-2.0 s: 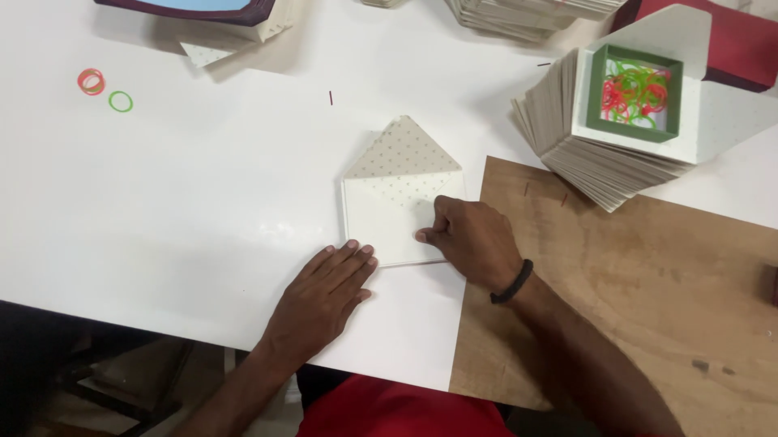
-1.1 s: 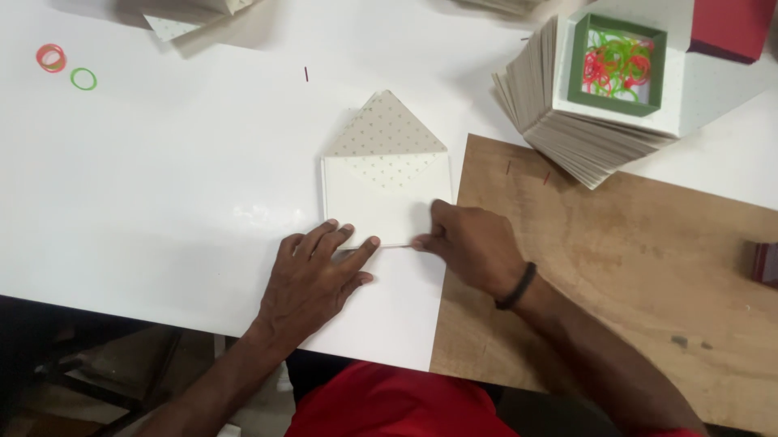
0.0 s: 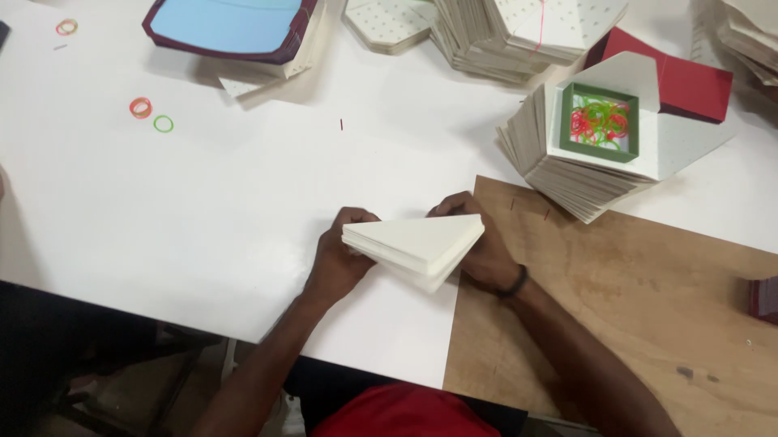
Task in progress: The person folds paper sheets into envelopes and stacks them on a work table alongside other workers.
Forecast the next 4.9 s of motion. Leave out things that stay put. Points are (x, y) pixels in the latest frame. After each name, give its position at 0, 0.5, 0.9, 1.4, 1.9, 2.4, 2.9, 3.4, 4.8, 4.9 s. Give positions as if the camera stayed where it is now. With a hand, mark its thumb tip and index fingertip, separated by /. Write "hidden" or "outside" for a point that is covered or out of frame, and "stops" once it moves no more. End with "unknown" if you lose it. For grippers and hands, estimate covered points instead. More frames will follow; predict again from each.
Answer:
stack of folded cream envelopes: (411, 243) (404, 204) (402, 213) (402, 218) (394, 204) stops
left hand: (389, 247)/(371, 217) (389, 241)/(357, 198) (378, 235)/(335, 194) (378, 252)/(342, 207) (370, 251)/(378, 228) (380, 264)/(379, 230) (374, 263)/(372, 231) (389, 261)/(374, 236) (385, 256)/(378, 238) (385, 252)/(379, 238)
right hand: (437, 246)/(445, 213) (426, 241)/(446, 185) (428, 229)/(449, 188) (430, 235)/(444, 194) (420, 241)/(418, 222) (423, 261)/(416, 238) (430, 262)/(428, 242) (426, 261)/(426, 240) (169, 201)/(159, 187) (130, 207)/(125, 191)

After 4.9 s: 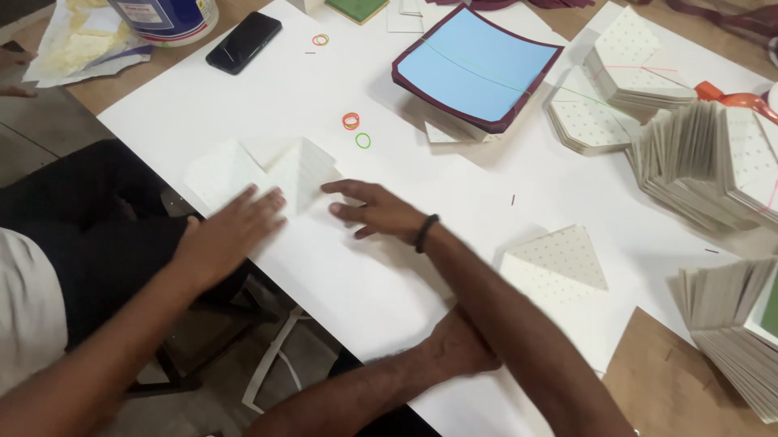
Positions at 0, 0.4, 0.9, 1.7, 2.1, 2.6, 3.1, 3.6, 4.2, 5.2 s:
dotted cream envelope sheet: (259, 180) (309, 203) (631, 324) (589, 324) (577, 321) (571, 319) (561, 308) (552, 308) (542, 310) (542, 310)
left hand: (524, 340)/(517, 321) (521, 336)/(518, 319) (528, 331)/(536, 315) (513, 312)/(521, 304) (508, 321)/(518, 303) (511, 370)/(510, 311) (524, 337)/(554, 320) (534, 365)/(565, 329) (535, 365)/(567, 327) (503, 382)/(512, 352)
right hand: (329, 211)/(322, 192) (371, 201)/(356, 180) (664, 230)/(653, 204) (568, 253)/(574, 239) (604, 342)/(590, 324) (594, 401)/(590, 336) (567, 339)/(602, 351) (572, 339)/(604, 363) (593, 363)/(624, 380) (567, 368)/(594, 376)

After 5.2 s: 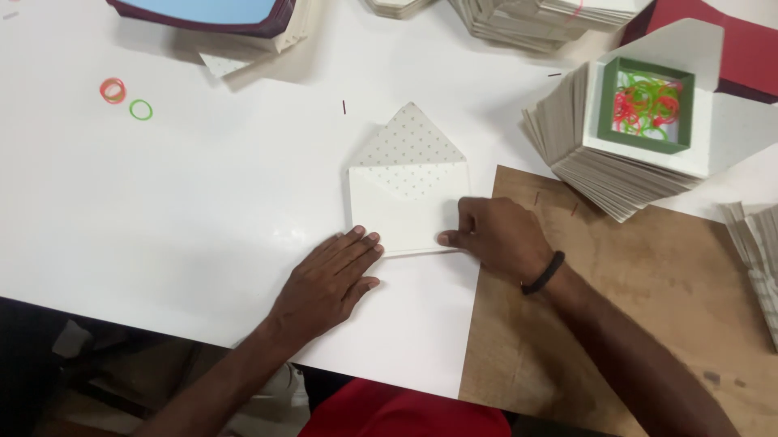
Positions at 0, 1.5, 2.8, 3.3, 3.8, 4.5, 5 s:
stack of folded cream envelopes: (408, 197) (424, 219) (134, 168) outside hidden hidden hidden
left hand: (379, 281)/(379, 250) (392, 235)/(376, 191) (145, 219)/(108, 207) (13, 214)/outside outside (390, 167)/(396, 159) (408, 181)/(414, 172)
right hand: (441, 240)/(468, 237) (434, 233)/(435, 209) (433, 214)/(430, 203) (430, 226)/(426, 214) (436, 229)/(433, 219) (436, 237)/(429, 227) (518, 161)/(476, 159)

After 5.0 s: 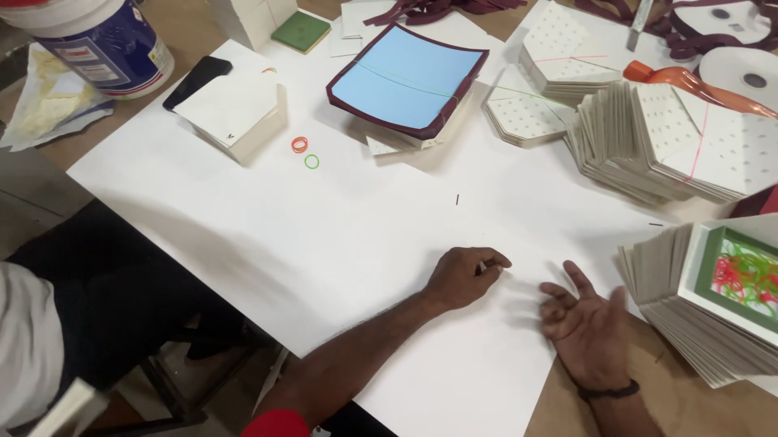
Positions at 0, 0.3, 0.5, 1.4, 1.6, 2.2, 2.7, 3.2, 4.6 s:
green box of rubber bands: (744, 279) (744, 279) (744, 279) (744, 279) (744, 279) (744, 279) (744, 279) (743, 264) (664, 274)
stack of unfolded envelope blanks: (708, 301) (708, 301) (708, 301) (708, 301) (708, 301) (708, 301) (708, 301) (708, 301) (580, 265)
left hand: (498, 270)/(504, 265) (500, 269)/(507, 262) (495, 269)/(502, 263) (495, 269)/(500, 264) (496, 270)/(503, 265) (496, 270)/(502, 267) (495, 269)/(501, 266) (521, 278)/(513, 238) (526, 221)/(518, 223)
right hand: (606, 281)/(563, 270) (632, 283)/(565, 266) (627, 282)/(562, 264) (729, 328)/(727, 311) outside outside outside outside (718, 286)/(720, 275)

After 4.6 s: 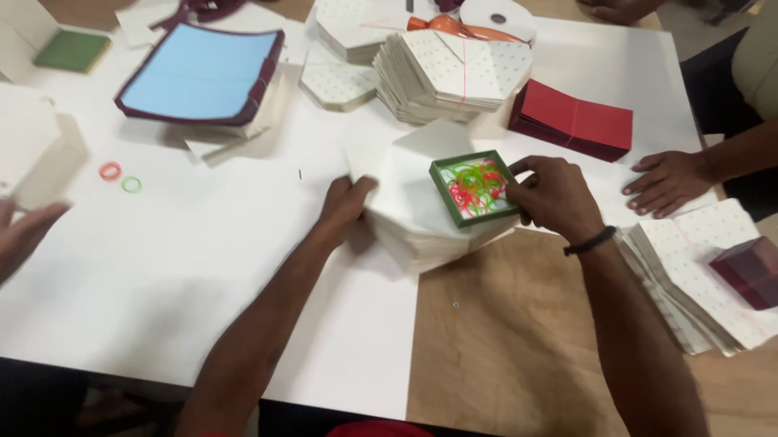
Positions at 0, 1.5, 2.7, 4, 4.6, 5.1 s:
green box of rubber bands: (474, 188) (518, 181) stops
stack of unfolded envelope blanks: (425, 204) (337, 232) (341, 221) (339, 223) (338, 224) (345, 227)
left hand: (372, 179)/(370, 185) (257, 220)/(268, 215) (331, 233)/(332, 233) (350, 275)/(371, 253) (317, 214)/(316, 207) (325, 210)/(317, 176)
right hand: (508, 185)/(509, 177) (579, 189)/(580, 191) (437, 272)/(417, 246) (386, 202)/(386, 161) (402, 246)/(386, 233) (399, 251)/(400, 224)

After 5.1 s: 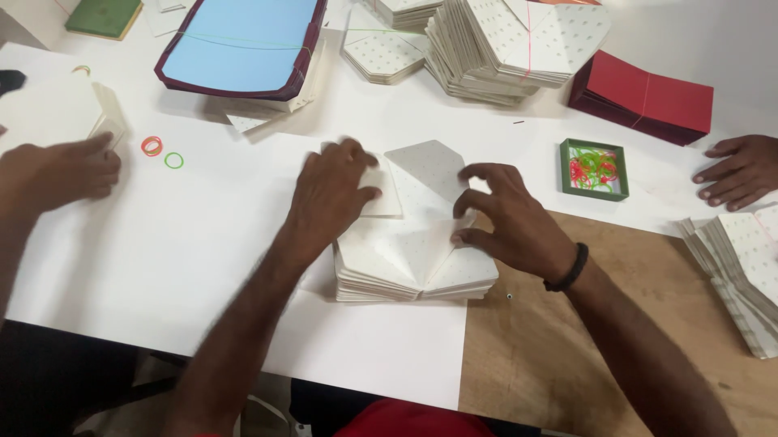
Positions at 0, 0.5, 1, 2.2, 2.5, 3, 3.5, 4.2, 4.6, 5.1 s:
stack of unfolded envelope blanks: (411, 228) (419, 236) (397, 272) (424, 312) stops
dotted cream envelope sheet: (411, 220) (409, 231) (399, 269) (405, 269) (406, 269) (411, 273) (411, 261) (420, 287) (411, 266) (405, 242)
left hand: (377, 201)/(368, 164) (354, 201)/(342, 179) (354, 270)/(341, 241) (379, 247)/(362, 194) (381, 247)/(365, 197) (346, 226)/(371, 231) (359, 232)/(365, 213) (470, 237)/(473, 204) (464, 210)/(451, 192) (355, 223)/(326, 170)
right hand: (458, 247)/(460, 218) (446, 233)/(453, 175) (461, 251)/(460, 223) (430, 290)/(450, 251) (454, 267)/(465, 216) (487, 224)/(456, 246) (471, 230)/(448, 231) (461, 232)/(450, 239) (443, 251)/(436, 253) (468, 238)/(450, 232)

